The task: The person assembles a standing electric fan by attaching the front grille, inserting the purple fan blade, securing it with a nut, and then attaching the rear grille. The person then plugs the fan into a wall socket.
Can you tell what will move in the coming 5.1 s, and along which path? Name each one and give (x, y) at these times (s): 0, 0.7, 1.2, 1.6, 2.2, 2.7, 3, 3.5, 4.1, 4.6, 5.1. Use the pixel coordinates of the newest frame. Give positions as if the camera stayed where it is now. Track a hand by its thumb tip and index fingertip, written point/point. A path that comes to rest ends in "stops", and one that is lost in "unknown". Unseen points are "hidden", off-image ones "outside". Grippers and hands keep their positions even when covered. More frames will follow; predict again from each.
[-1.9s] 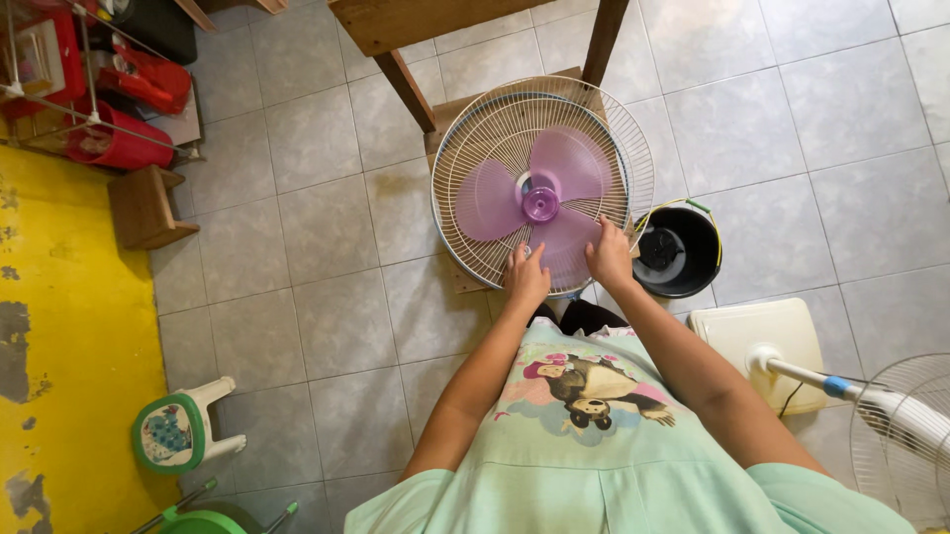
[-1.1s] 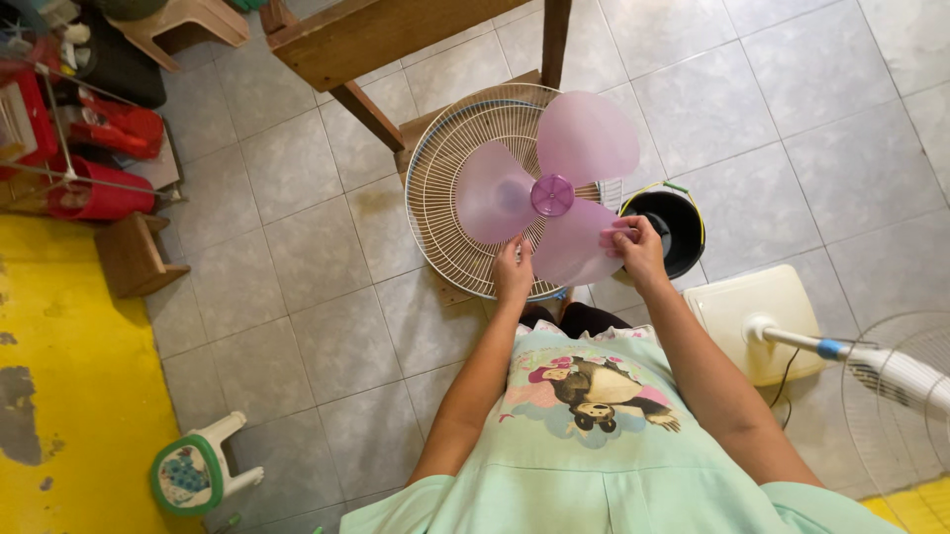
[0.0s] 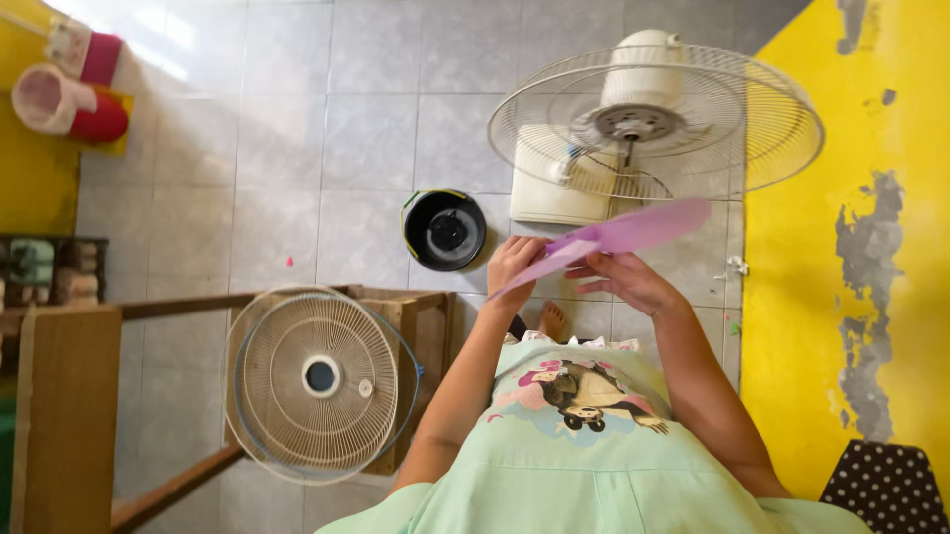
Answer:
purple fan blade: (588, 242) (627, 173) (631, 156) (634, 144) (625, 147) (626, 141) (625, 136) (626, 131) (627, 115) (625, 123) (627, 107)
left hand: (545, 251)/(547, 242) (592, 177)/(609, 166) (599, 141)/(607, 133) (599, 136)/(604, 131) (594, 147)/(617, 144) (608, 95)/(643, 77) (628, 30)/outside (576, 48)/(633, 5) stops
right hand: (596, 257)/(579, 242) (631, 183)/(636, 159) (625, 173)/(633, 153) (628, 163)/(636, 143) (624, 159)/(632, 142) (618, 165)/(633, 147) (619, 158)/(632, 140) (622, 153)/(632, 140) (613, 141)/(622, 130) (613, 147)/(626, 144) (613, 134)/(636, 121)

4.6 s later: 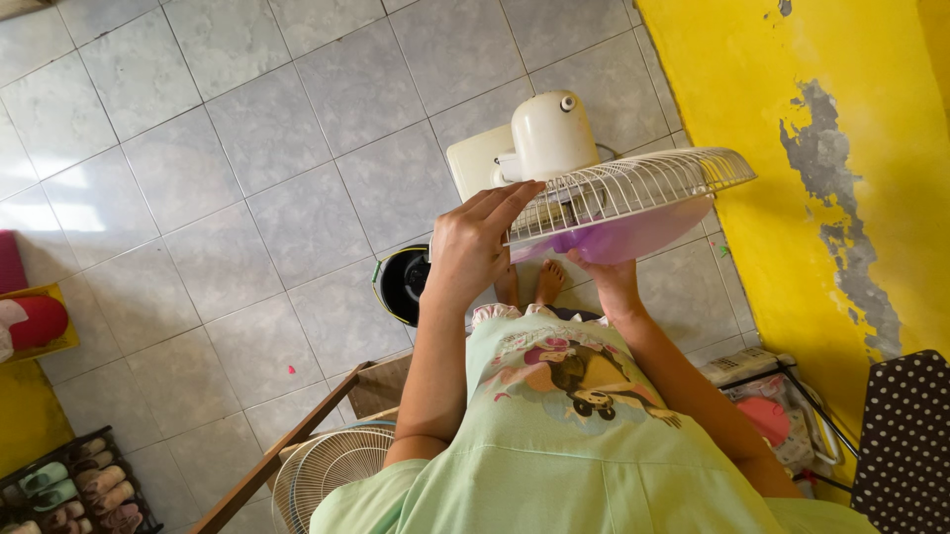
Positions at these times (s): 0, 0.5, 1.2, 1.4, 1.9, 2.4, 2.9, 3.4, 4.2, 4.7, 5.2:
purple fan blade: (576, 237) (571, 223) (572, 225) (571, 223) (566, 219) (565, 225) (564, 230) (568, 234) (569, 243) stops
left hand: (492, 233)/(536, 179) (495, 236)/(538, 189) (497, 227)/(532, 184) (494, 230)/(533, 187) (521, 235)/(525, 181) (509, 226)/(521, 179) (524, 243)/(496, 172) (568, 292)/(561, 286) (550, 253)/(557, 248) (550, 261)/(549, 252) (558, 257)/(561, 255)
right hand: (573, 254)/(583, 241) (566, 242)/(583, 216) (564, 242)/(583, 213) (575, 231)/(570, 218) (562, 235)/(570, 208) (564, 238)/(561, 218) (566, 244)/(549, 238) (571, 247)/(561, 242) (585, 252)/(583, 233) (597, 256)/(593, 234) (588, 258)/(589, 240)

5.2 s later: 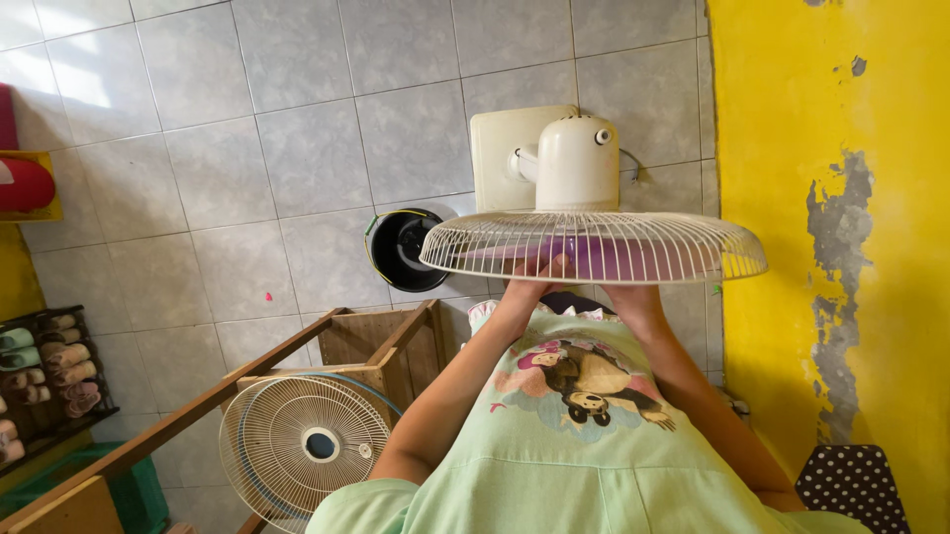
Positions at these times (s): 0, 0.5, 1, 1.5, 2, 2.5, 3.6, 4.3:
purple fan blade: (580, 254) (601, 268) stops
small white blade nut: (364, 449) (364, 449) (364, 449) (364, 449) (364, 449) (493, 500) (586, 384) (758, 204)
left hand: (561, 259)/(564, 256) (576, 310)/(569, 284) (545, 388)/(511, 363) (537, 502)/(496, 496) outside (499, 501)/(483, 492) (600, 436)/(583, 418) (718, 205)/(725, 196)
right hand: (590, 267)/(595, 248) (583, 305)/(581, 291) (554, 388)/(525, 365) (534, 507)/(501, 502) outside (505, 490)/(491, 485) (604, 398)/(584, 382) (763, 223)/(794, 204)

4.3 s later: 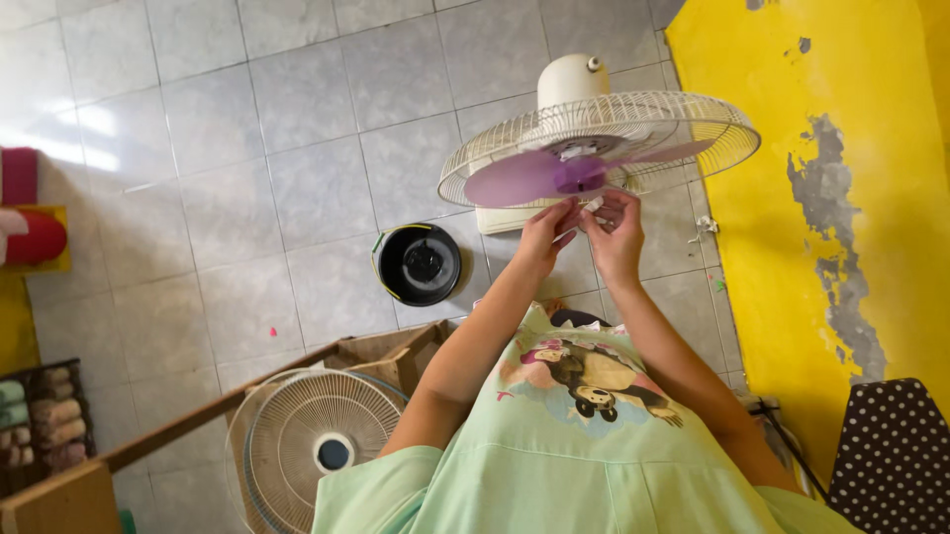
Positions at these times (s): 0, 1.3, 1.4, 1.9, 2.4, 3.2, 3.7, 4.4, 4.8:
purple fan blade: (579, 175) (575, 162) (574, 165) (575, 172) (573, 163) (573, 160) stops
small white blade nut: (592, 203) (566, 161) (567, 162) (571, 165) (574, 169) stops
left hand: (562, 206)/(571, 200) (564, 165)/(566, 165) (561, 162)/(567, 161) (563, 170)/(567, 167) (558, 173)/(562, 176) (556, 168)/(564, 177) (555, 167)/(561, 176) (553, 160)/(571, 166) (553, 164)/(563, 174)
right hand: (586, 213)/(606, 196) (574, 173)/(589, 164) (577, 168)/(590, 160) (589, 172)/(591, 172) (591, 174)/(592, 175) (591, 173)/(569, 184) (583, 175)/(571, 182) (573, 177)/(577, 178) (571, 177)/(579, 174)

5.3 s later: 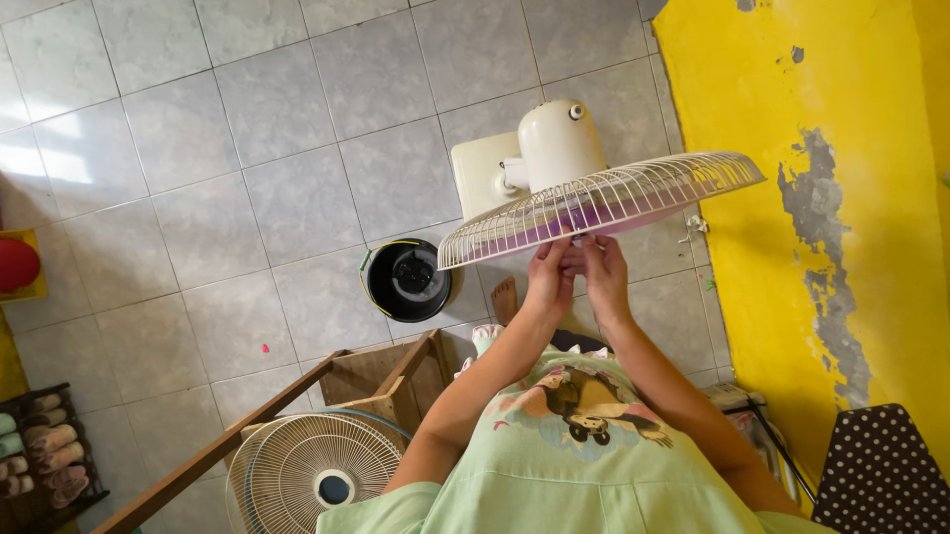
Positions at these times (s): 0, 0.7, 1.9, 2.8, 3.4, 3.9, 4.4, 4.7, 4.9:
purple fan blade: (574, 218) (574, 220) (574, 222) (573, 243) (567, 248) (568, 236) (568, 246) (560, 251) (559, 252)
small white blade nut: (579, 239) (580, 239) hidden (574, 262) hidden hidden hidden hidden hidden
left hand: (562, 236)/(568, 233) (562, 235)/(569, 238) (553, 238)/(562, 236) (561, 246)/(553, 232) (555, 250)/(550, 238) (555, 248)/(554, 241) (549, 247)/(553, 240) (548, 251)/(549, 243) (546, 256)/(538, 245)
right hand: (590, 236)/(584, 236) (592, 239)/(578, 243) (589, 243)/(593, 231) (590, 238)/(586, 233) (567, 250)/(571, 238) (570, 249)/(575, 249) (569, 258)/(564, 268) (566, 269)/(561, 277) (566, 268)/(563, 280)

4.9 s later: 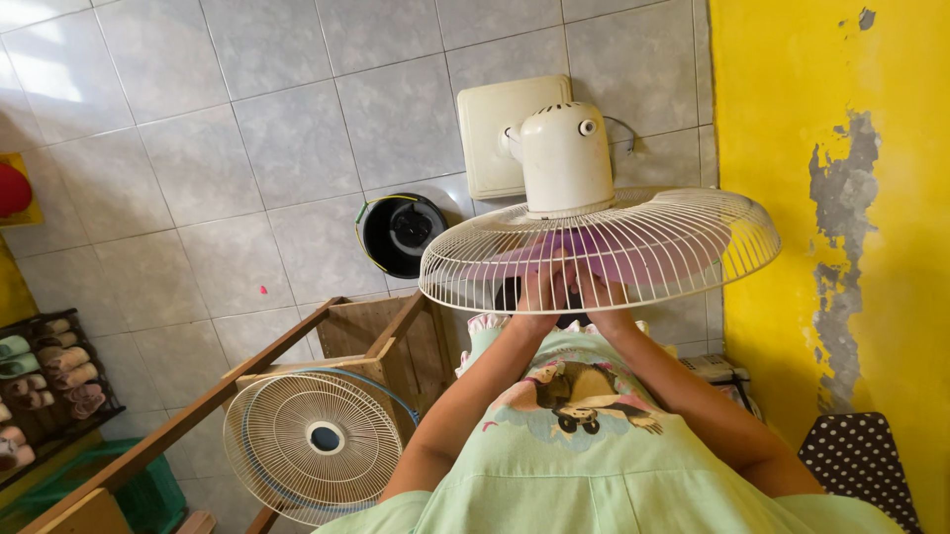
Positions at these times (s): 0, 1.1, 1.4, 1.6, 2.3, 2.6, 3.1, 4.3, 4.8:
purple fan blade: (574, 251) (575, 282) (571, 274) (574, 254) (587, 241) (592, 246) (590, 248) (601, 242) (603, 245)
left hand: (560, 256)/(552, 238) (571, 314)/(572, 307) (570, 293)/(556, 274) (568, 266)/(545, 239) (570, 255)/(570, 247) (572, 257)/(577, 249) (570, 260)/(583, 250) (581, 257)/(592, 245) (583, 258)/(598, 247)
right hand: (581, 266)/(575, 278) (570, 310)/(570, 307) (573, 287)/(571, 287) (579, 269)/(574, 275) (603, 285)/(609, 259) (589, 291)/(611, 270) (584, 287)/(611, 274) (593, 293)/(615, 279) (598, 286)/(628, 269)

